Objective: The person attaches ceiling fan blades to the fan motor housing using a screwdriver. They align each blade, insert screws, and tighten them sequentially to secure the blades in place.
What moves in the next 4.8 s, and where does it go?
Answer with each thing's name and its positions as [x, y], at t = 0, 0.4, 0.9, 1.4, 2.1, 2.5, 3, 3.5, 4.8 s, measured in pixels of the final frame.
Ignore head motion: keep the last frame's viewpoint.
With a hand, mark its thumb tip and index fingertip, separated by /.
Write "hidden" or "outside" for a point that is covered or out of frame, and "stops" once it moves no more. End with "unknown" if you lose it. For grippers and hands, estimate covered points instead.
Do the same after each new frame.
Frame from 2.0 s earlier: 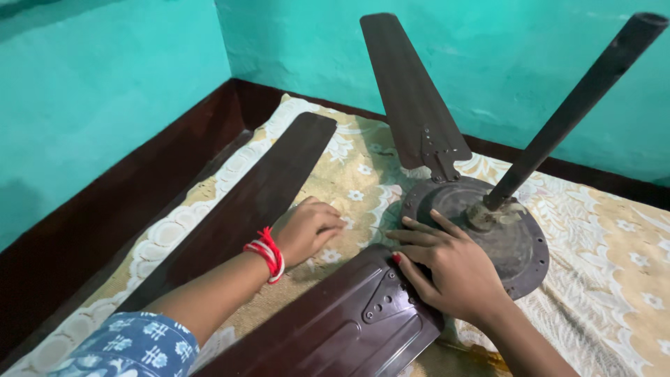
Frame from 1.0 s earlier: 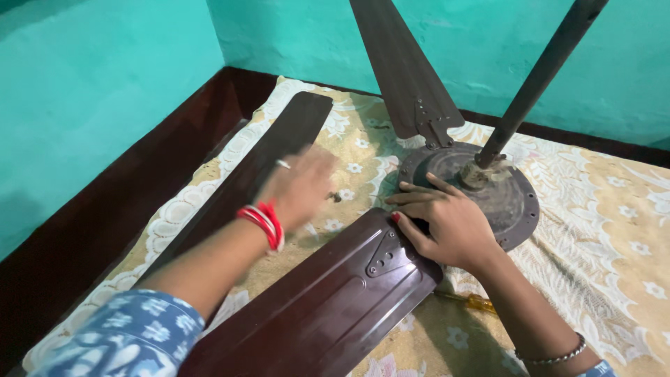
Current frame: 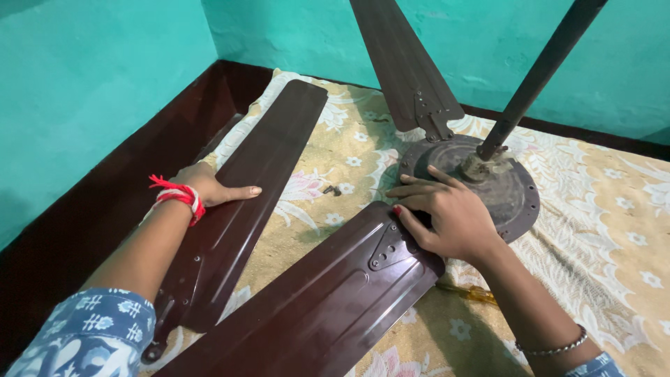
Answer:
dark brown fan blade: [247, 201] [251, 191] [509, 73] outside outside outside outside outside outside
left hand: [257, 197]/[217, 184] [268, 174]/[221, 151] [414, 129]/[346, 59] [646, 291]/outside [617, 358]/outside [577, 348]/[630, 247] [631, 366]/[638, 281] [639, 358]/[626, 272] [364, 206]/[358, 184]
right hand: [400, 212]/[397, 205] [402, 212]/[399, 206] [448, 240]/[434, 210] [619, 287]/outside outside outside [658, 370]/outside [647, 368]/[654, 300] [415, 219]/[417, 173]

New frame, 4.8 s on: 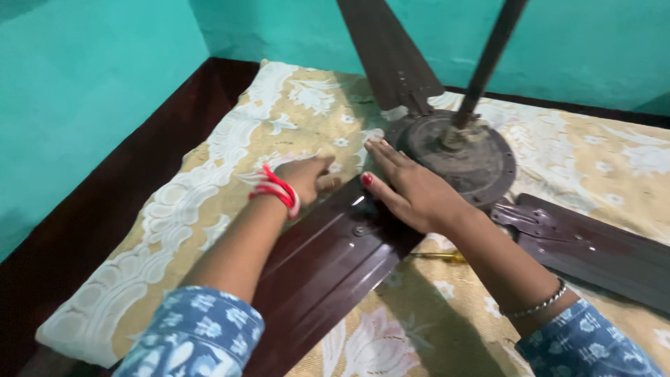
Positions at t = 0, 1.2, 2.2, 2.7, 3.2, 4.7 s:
dark brown fan blade: [309, 270] [335, 291] [262, 266] [255, 257] stops
small dark screw: hidden hidden [285, 169] hidden hidden [553, 295]
small dark screw: hidden hidden [273, 167] hidden hidden [568, 229]
left hand: [336, 180]/[331, 162] [303, 176]/[309, 168] [273, 178]/[279, 172] [276, 167]/[277, 168] [492, 168]/[487, 161] [563, 226]/[565, 218]
right hand: [369, 181]/[374, 143] [362, 197]/[361, 164] [330, 172]/[351, 168] [385, 198]/[382, 170] [565, 230]/[560, 210] [566, 242]/[566, 212]

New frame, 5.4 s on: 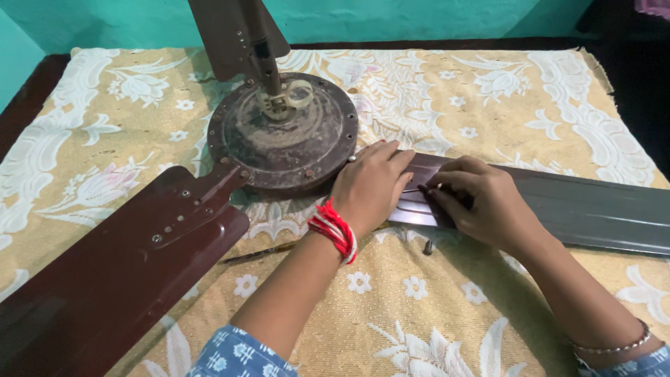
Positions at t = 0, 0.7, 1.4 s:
dark brown fan blade: [544, 207] [572, 223] [579, 221]
small dark screw: [425, 187] [447, 182] hidden
left hand: [408, 176]/[407, 156] [408, 174]/[407, 165] [357, 174]/[357, 181]
right hand: [438, 196]/[432, 179] [456, 183]/[455, 179] [463, 159]/[452, 156]

